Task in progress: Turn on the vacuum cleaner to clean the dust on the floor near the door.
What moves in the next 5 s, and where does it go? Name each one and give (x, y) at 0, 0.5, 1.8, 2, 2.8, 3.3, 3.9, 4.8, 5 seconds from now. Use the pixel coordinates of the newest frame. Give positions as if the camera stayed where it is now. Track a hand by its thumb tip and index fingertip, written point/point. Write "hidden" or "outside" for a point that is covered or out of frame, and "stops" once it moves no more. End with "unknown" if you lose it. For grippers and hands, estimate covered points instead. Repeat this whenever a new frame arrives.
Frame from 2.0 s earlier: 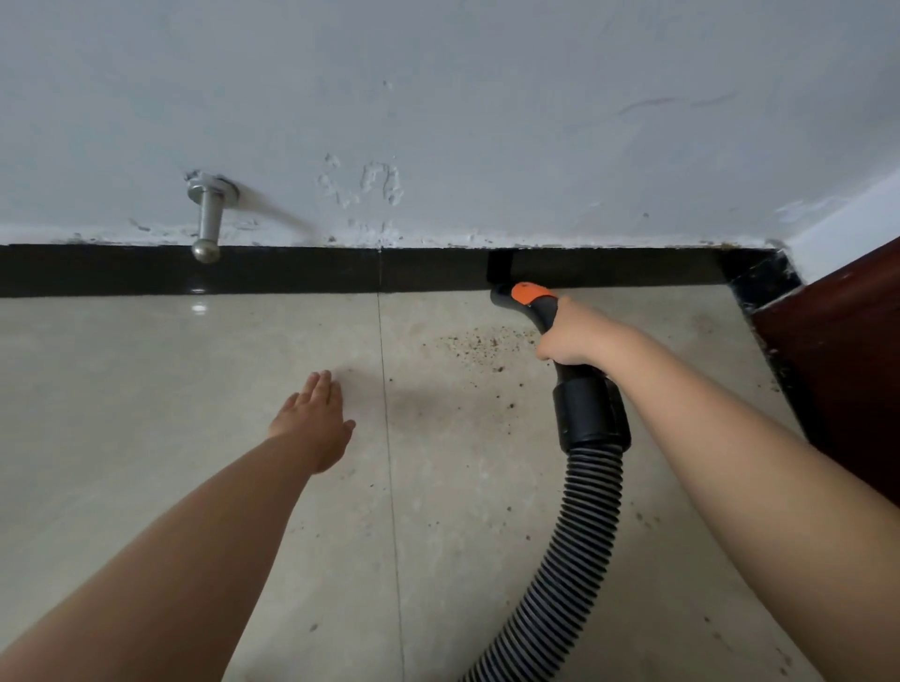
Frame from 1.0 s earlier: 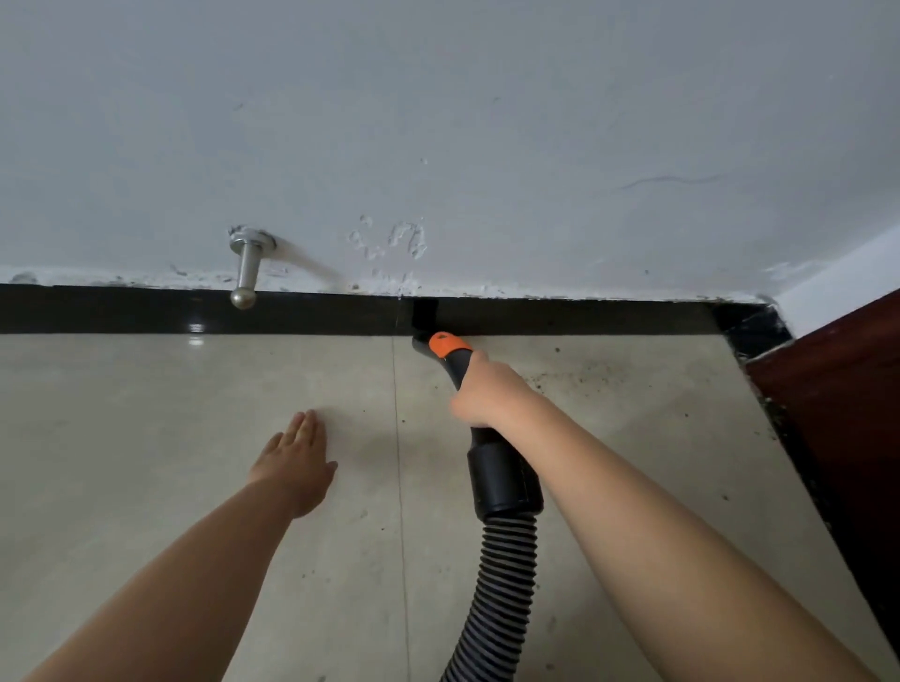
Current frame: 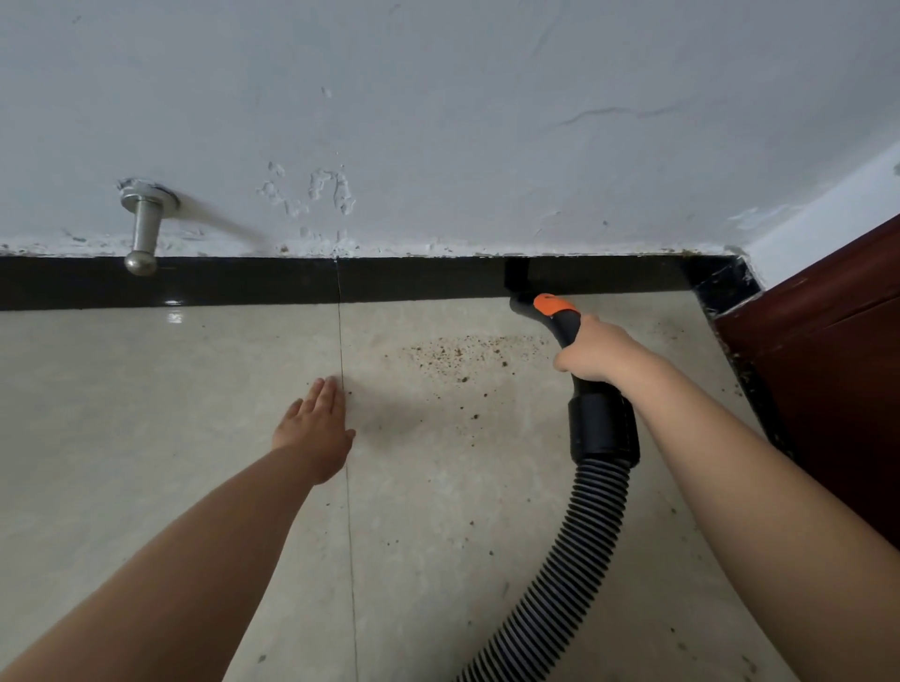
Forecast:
black vacuum hose with orange-trimmed nozzle: (603, 426) (546, 455) (666, 431) (683, 425) (772, 413) (715, 407) (719, 406) (777, 460) (799, 476)
left hand: (351, 420)/(336, 373) (322, 422)/(305, 376) (392, 428)/(376, 382) (402, 435)/(386, 387) (463, 426)/(448, 375) (437, 424)/(417, 378) (409, 427)/(386, 381) (446, 433)/(425, 385) (441, 433)/(419, 383)
right hand: (562, 362)/(579, 327) (486, 385)/(486, 334) (614, 375)/(619, 360) (636, 371)/(642, 359) (740, 379)/(749, 371) (674, 360)/(681, 351) (695, 360)/(693, 350) (748, 417)/(780, 399) (752, 424)/(777, 405)

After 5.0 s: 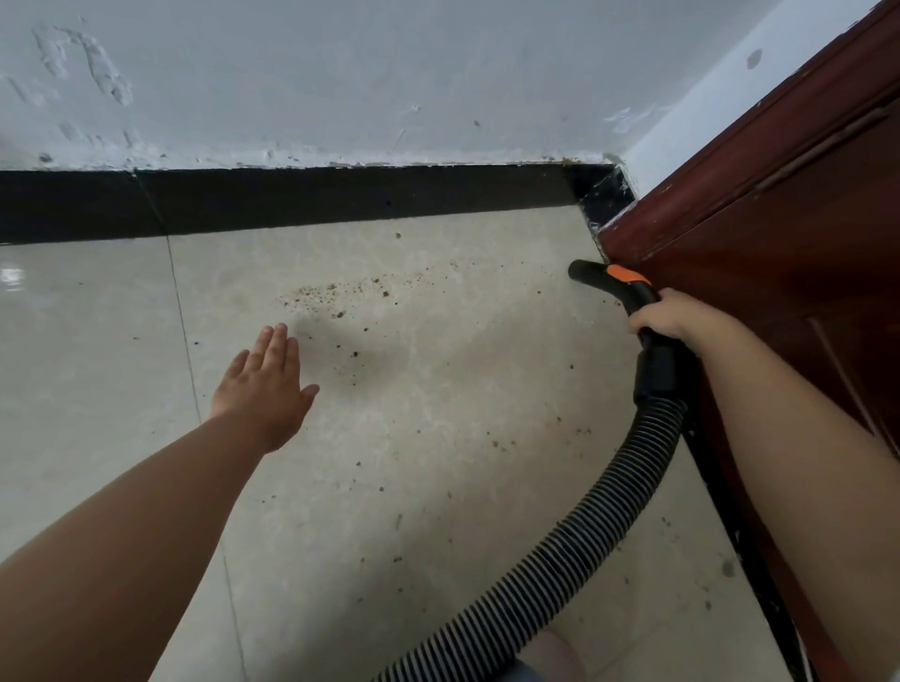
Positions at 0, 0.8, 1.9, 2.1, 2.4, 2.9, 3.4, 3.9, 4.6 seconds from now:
black vacuum hose with orange-trimmed nozzle: (662, 374) (577, 361) (531, 384) (570, 384) (557, 409) (494, 421) (548, 467) (542, 533) (504, 343)
left hand: (316, 377)/(286, 324) (266, 390)/(228, 341) (229, 396)/(189, 346) (233, 395)/(196, 345) (233, 397)/(196, 347) (220, 396)/(179, 345) (233, 418)/(204, 365) (239, 434)/(216, 378) (237, 413)/(208, 360)
right hand: (625, 332)/(648, 311) (510, 317)/(519, 287) (450, 337)/(451, 300) (498, 341)/(501, 311) (468, 362)/(466, 319) (393, 374)/(384, 323) (452, 403)/(445, 351) (437, 442)/(419, 393) (454, 287)/(464, 258)

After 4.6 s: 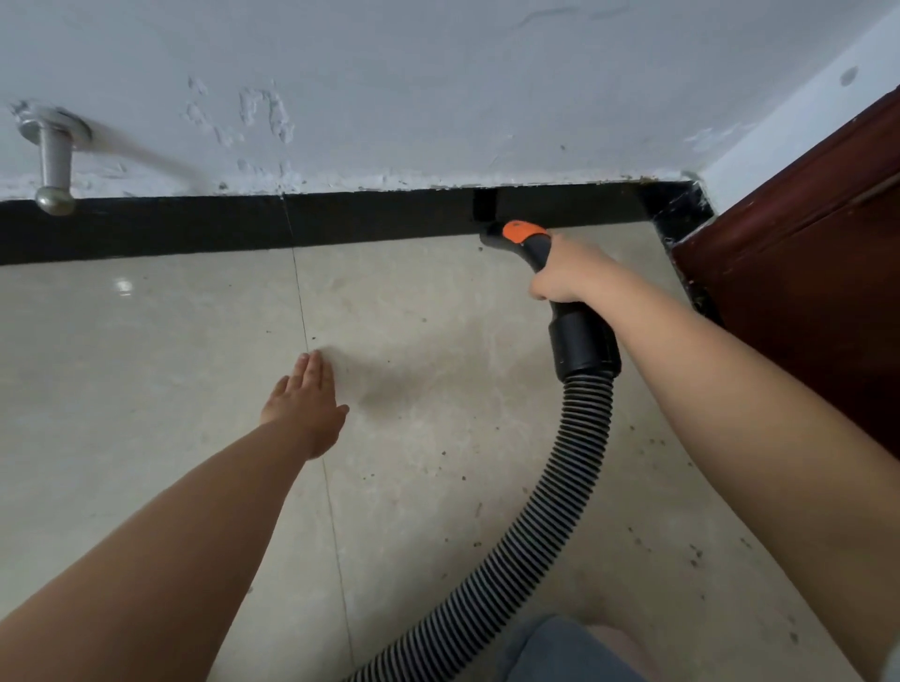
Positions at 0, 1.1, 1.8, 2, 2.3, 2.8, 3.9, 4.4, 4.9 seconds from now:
black vacuum hose with orange-trimmed nozzle: (584, 345) (692, 452) (746, 432) (701, 404) (606, 375) (495, 407) (412, 326) (390, 347) (346, 354)
left hand: (344, 396)/(320, 351) (423, 385)/(405, 341) (457, 395)/(443, 347) (468, 399)/(453, 353) (402, 386)/(383, 343) (209, 409)/(184, 368) (80, 410)/(44, 377) (72, 402)/(40, 369) (43, 422)/(20, 386)
right hand: (538, 292)/(546, 266) (635, 382)/(649, 340) (737, 385)/(773, 371) (686, 351)/(719, 326) (578, 314)/(593, 277) (400, 353)/(381, 313) (323, 285)/(318, 245) (292, 310)/(274, 266) (236, 316)/(222, 272)

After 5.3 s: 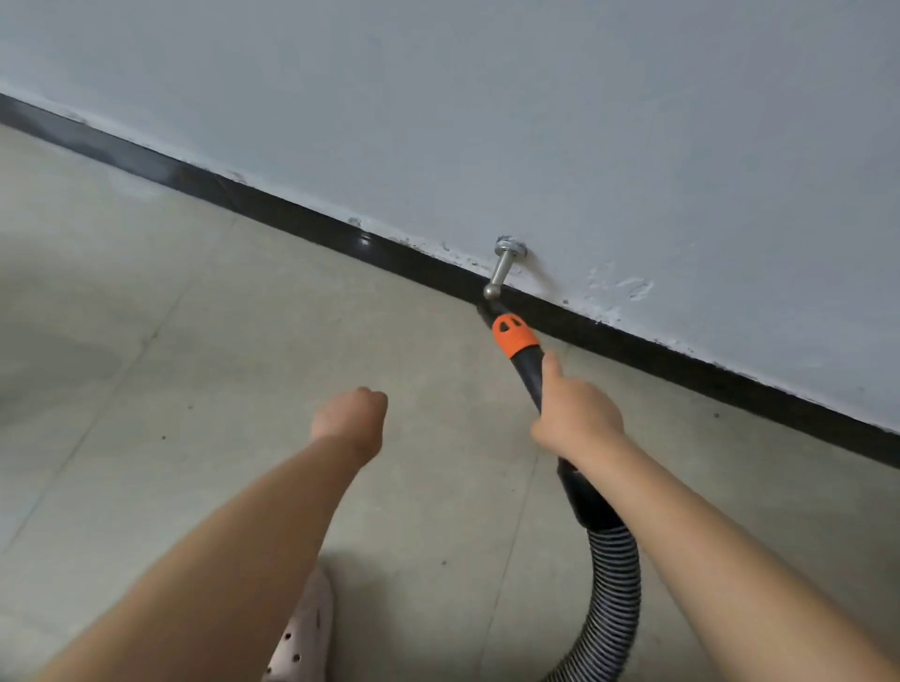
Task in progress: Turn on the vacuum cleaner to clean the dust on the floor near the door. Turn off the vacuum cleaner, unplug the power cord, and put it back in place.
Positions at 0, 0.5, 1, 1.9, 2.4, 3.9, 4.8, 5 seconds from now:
black vacuum hose with orange-trimmed nozzle: (586, 495) outside hidden hidden hidden hidden hidden hidden
left hand: (363, 411)/(369, 402) outside/(41, 500) unknown
right hand: (548, 412)/(548, 353) (512, 489)/(567, 339) unknown

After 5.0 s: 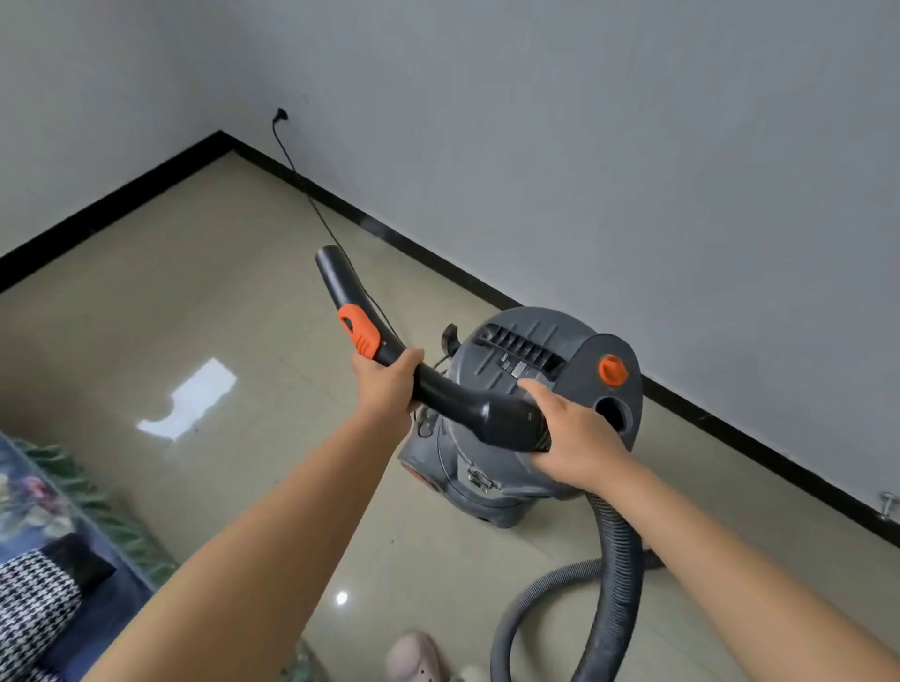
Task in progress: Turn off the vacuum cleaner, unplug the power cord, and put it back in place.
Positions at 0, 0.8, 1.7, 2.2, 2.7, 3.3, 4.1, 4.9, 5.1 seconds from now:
black vacuum hose with orange-trimmed nozzle: (509, 422) (481, 273) (497, 317) (471, 317) (478, 319) (460, 341) (453, 358) (409, 258) (409, 258)
left hand: (422, 354)/(389, 348) (371, 264)/(370, 262) (435, 341)/(437, 331) (467, 314)/(456, 313) (469, 312)/(460, 308) (434, 329)/(440, 347) (416, 331)/(413, 336) (157, 149)/(166, 153) (143, 109)/(152, 114)
right hand: (526, 439)/(513, 374) (452, 242)/(463, 239) (553, 268)/(562, 284) (517, 287)/(508, 284) (506, 297)/(478, 290) (456, 316)/(453, 316) (462, 317)/(459, 314) (227, 138)/(230, 136) (209, 99)/(210, 100)

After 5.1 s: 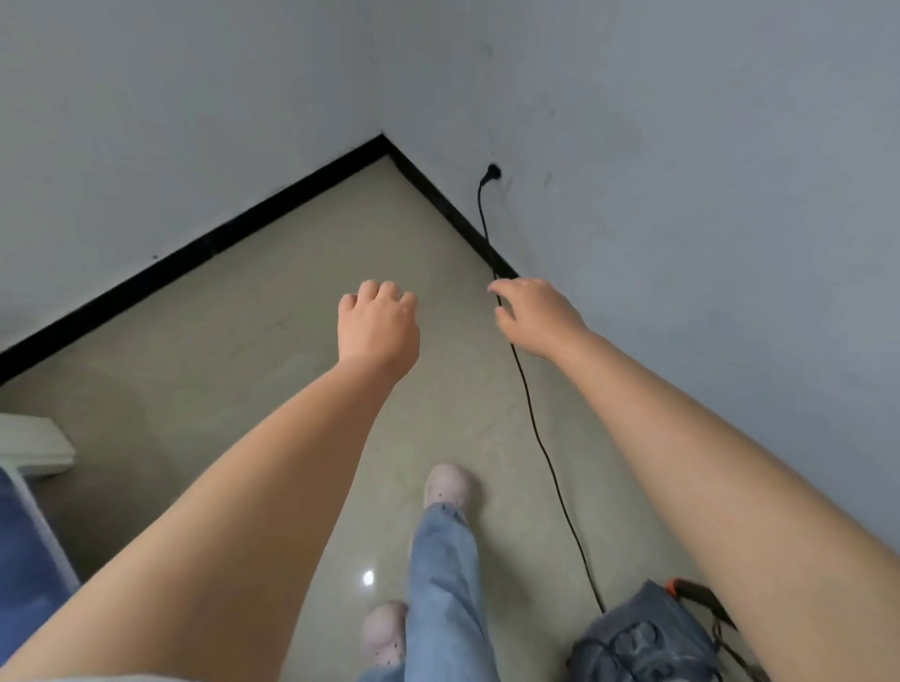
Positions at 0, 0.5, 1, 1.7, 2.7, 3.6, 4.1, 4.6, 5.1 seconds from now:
black power cord with plug: (526, 387) (526, 387) (474, 179) (483, 175) (582, 341) outside outside outside outside
left hand: (395, 312)/(399, 302) (409, 101)/(408, 94) (444, 97)/(458, 66) (479, 113)/(483, 73) (491, 192)/(518, 194) outside outside outside outside
right hand: (501, 300)/(490, 280) (493, 125)/(495, 137) (488, 148)/(481, 167) (480, 169)/(480, 183) (630, 345)/(612, 340) outside outside outside outside

